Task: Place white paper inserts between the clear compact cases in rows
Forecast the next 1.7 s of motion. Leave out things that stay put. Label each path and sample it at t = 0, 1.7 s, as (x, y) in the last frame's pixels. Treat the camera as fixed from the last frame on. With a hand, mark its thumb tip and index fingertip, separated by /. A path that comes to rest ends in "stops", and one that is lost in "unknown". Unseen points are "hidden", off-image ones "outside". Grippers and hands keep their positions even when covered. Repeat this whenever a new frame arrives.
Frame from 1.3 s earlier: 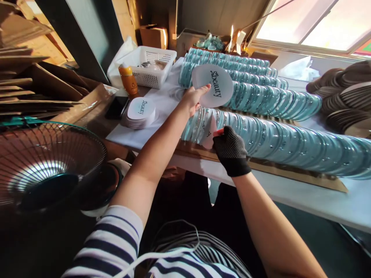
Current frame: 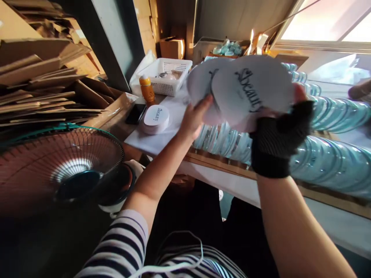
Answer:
bunch of white "Beauty" paper inserts: (232, 90) (164, 141)
left hand: (208, 92)/(211, 86) (202, 117)/(205, 109)
right hand: (266, 113)/(294, 81) (192, 142)/(189, 145)

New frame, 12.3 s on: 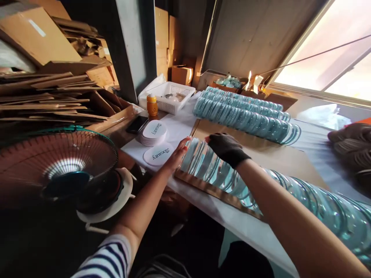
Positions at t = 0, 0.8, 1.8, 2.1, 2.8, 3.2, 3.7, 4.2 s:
row of clear compact cases: (272, 189) (256, 187) (252, 182) (271, 199) (270, 184) (273, 192) (288, 204) (270, 191)
left hand: (188, 145)/(192, 138) (188, 144)/(191, 139) (203, 156)/(207, 146) (203, 156)/(207, 147) (221, 167)/(224, 153) (219, 166)/(224, 154) (218, 165)/(222, 152) (241, 180)/(245, 161)
right hand: (210, 141)/(210, 145) (189, 155)/(191, 155) (211, 144)/(211, 144) (201, 176)/(204, 177) (231, 150)/(227, 153) (226, 152)/(224, 152) (215, 190)/(214, 186) (248, 156)/(246, 160)

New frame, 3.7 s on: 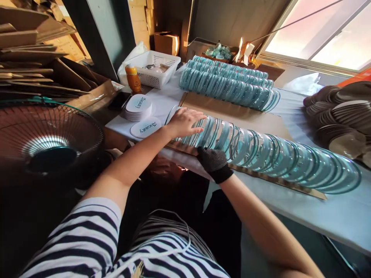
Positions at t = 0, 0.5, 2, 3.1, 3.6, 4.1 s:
row of clear compact cases: (255, 150) (243, 144) (238, 142) (251, 150) (235, 143) (231, 141)
left hand: (202, 129)/(205, 118) (221, 139)/(225, 123) (238, 152)/(245, 133) (211, 146)/(215, 127) (165, 125)/(162, 118) (248, 145)/(251, 128)
right hand: (199, 152)/(200, 150) (229, 119)/(228, 124) (244, 127)/(242, 131) (297, 173)/(291, 166) (326, 192)/(310, 184) (254, 130)/(251, 132)

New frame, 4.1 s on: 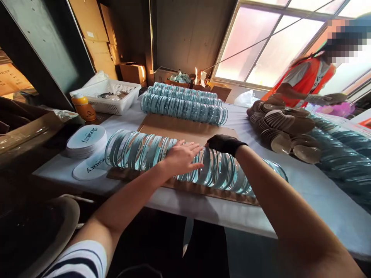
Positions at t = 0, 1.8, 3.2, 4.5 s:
row of clear compact cases: (188, 162) (184, 160) (181, 161) (210, 169)
left hand: (202, 164)/(202, 147) (219, 171)/(220, 154) (236, 177)/(235, 157) (238, 177)/(238, 156)
right hand: (209, 146)/(208, 148) (222, 149)/(222, 151) unknown

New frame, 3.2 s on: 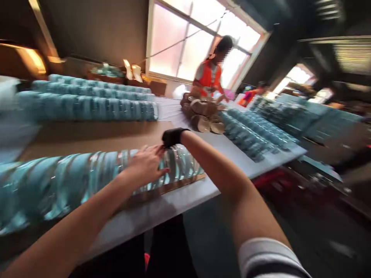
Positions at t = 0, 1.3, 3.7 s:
row of clear compact cases: (99, 176) (140, 170) (97, 175)
left hand: (170, 166)/(168, 147) (172, 165)/(171, 145) (200, 165)/(197, 145)

